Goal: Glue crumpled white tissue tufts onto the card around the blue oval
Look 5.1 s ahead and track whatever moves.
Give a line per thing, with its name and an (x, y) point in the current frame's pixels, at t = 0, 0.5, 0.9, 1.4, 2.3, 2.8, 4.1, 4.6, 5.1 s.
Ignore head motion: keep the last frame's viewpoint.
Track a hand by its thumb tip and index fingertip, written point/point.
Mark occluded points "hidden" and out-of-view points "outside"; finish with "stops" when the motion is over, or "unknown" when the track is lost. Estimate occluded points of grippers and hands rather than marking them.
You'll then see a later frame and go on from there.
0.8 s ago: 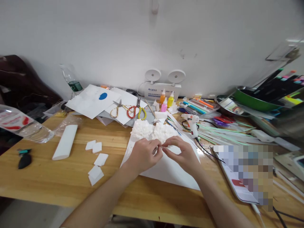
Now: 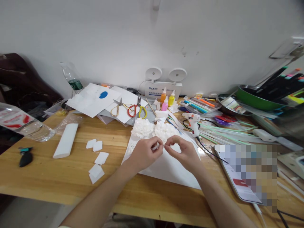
left hand: (161, 147)/(163, 148) (160, 147)/(164, 148) (160, 149)/(165, 147) (162, 148)/(167, 146) (164, 143)/(165, 144) (163, 143)/(164, 146) (162, 144)/(166, 144) (164, 144)/(168, 143) (165, 144)/(168, 141)

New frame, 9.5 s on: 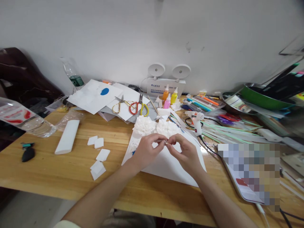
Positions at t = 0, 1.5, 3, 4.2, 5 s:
right hand: (168, 144)/(169, 145) (170, 142)/(170, 143) (169, 142)/(170, 142) (168, 143)/(168, 144) (170, 141)/(170, 139)

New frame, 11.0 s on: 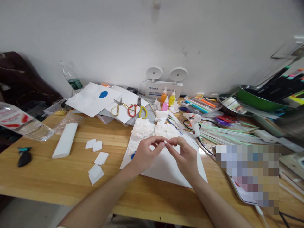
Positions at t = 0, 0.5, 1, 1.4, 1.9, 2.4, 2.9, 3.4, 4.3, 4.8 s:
left hand: (164, 143)/(168, 141) (168, 144)/(168, 142) (167, 144)/(170, 142) (165, 143)/(169, 141) (163, 142)/(168, 139) (165, 143)/(169, 141) (169, 147)/(168, 137) (168, 144)/(168, 143) stops
right hand: (168, 144)/(167, 144) (169, 144)/(170, 145) (167, 143)/(164, 146) (167, 143)/(164, 144) (168, 144)/(165, 142) (168, 144)/(166, 143) (171, 145)/(169, 145) (170, 144)/(169, 145) (170, 145)/(170, 146) (179, 135)/(178, 137)

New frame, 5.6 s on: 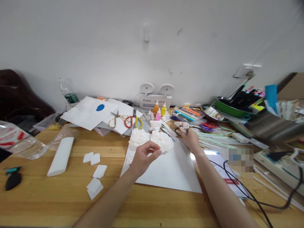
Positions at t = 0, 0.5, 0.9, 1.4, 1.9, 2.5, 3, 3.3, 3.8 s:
small white tissue piece: (161, 149) (156, 144) stops
white hot glue gun: (183, 127) (200, 130) (192, 139) (183, 150) stops
left hand: (161, 150)/(160, 151) (156, 145)/(155, 145) stops
right hand: (182, 131)/(183, 131) (190, 134)/(190, 135) unknown

